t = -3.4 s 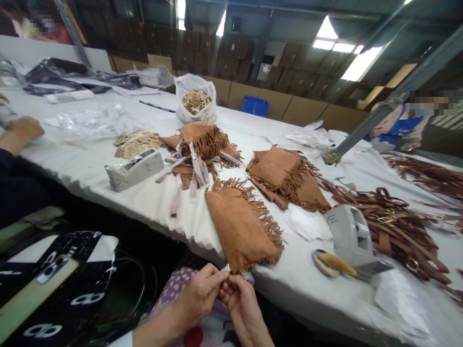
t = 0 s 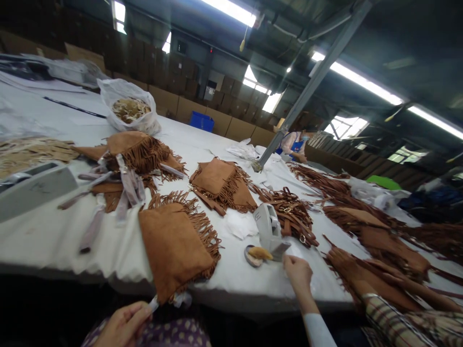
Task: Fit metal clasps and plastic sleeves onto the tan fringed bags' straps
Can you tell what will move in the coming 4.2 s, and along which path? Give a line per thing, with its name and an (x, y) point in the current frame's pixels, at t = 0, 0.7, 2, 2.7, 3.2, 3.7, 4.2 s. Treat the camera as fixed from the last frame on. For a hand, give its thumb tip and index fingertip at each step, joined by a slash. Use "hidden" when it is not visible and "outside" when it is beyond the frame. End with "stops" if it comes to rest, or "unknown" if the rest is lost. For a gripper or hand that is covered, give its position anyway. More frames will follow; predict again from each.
clear plastic sleeve: (152, 307) (143, 307) (142, 305) (143, 307) (148, 303) (142, 306) (148, 304)
left hand: (156, 300)/(147, 323) (150, 303)/(144, 320) (147, 306)/(154, 298) (151, 297)/(154, 296) (150, 296)/(147, 303) (148, 296)/(151, 300) (149, 299)/(151, 298)
right hand: (288, 254)/(285, 261) (158, 301)/(155, 313) (153, 294)/(153, 315) (150, 299)/(151, 321) (151, 297)/(152, 319) (153, 312)/(156, 297) (156, 309)/(160, 285)

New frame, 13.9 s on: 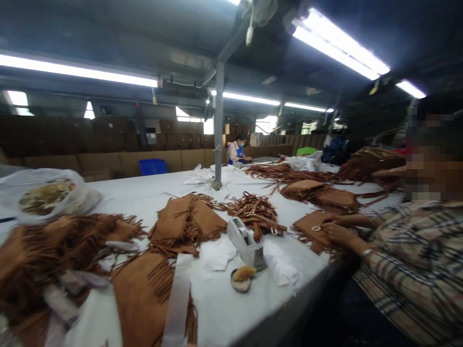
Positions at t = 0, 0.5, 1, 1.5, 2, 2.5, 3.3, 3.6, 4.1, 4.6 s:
tan fringed bag with strap: hidden (141, 304) (135, 301) (132, 305) (134, 304) (134, 302) (128, 307) (130, 305) stops
clear plastic sleeve: hidden outside outside outside outside (170, 344) outside outside outside outside

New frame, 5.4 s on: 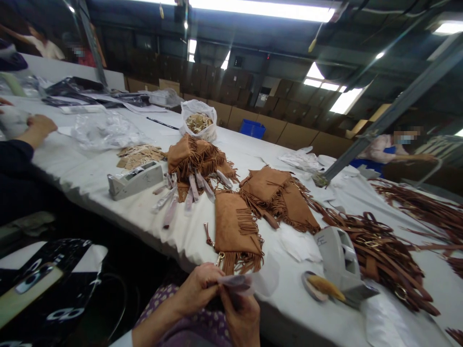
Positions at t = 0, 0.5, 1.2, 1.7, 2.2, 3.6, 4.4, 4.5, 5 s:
tan fringed bag with strap: (237, 227) (237, 228) (235, 226) (236, 225) (235, 225) (236, 227) (237, 233) (237, 232) (225, 232)
clear plastic sleeve: (245, 282) (221, 317) (177, 293) (175, 289) (177, 295) (168, 288) (188, 286) (186, 285) (162, 287)
left hand: (227, 285)/(230, 293) (190, 268)/(201, 299) (177, 302)/(182, 297) (180, 278)/(176, 285) (193, 280)/(187, 280) (210, 258)/(203, 257) (217, 257)/(214, 256) (215, 253)/(212, 253) (193, 249)/(188, 251)
right hand: (220, 288)/(220, 288) (206, 296)/(205, 286) (220, 260)/(218, 261) (220, 253)/(223, 252) (223, 251)/(226, 251) unknown

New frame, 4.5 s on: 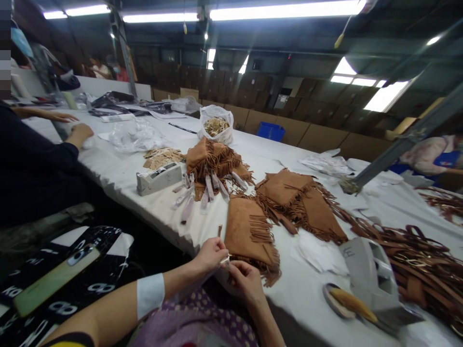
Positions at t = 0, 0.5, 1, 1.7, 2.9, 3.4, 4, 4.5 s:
tan fringed bag with strap: (251, 233) (239, 232) (238, 231) (238, 233) (239, 229) (240, 229) (238, 235) (235, 232)
clear plastic sleeve: (200, 279) (179, 277) (195, 264) (182, 277) (192, 268) (191, 271) (181, 282) (177, 282)
left hand: (228, 252)/(226, 251) (207, 245)/(202, 247) (206, 243)/(205, 248) (204, 244)/(205, 243) (208, 244)/(206, 241) (210, 246)/(206, 241) (207, 246)/(207, 237) (173, 291)/(179, 303)
right hand: (230, 262)/(229, 266) (213, 255)/(213, 247) (215, 253)/(212, 249) (216, 253)/(213, 250) (211, 248)/(208, 252) (213, 245)/(211, 250) (200, 256)/(196, 262) (195, 254)/(198, 257)

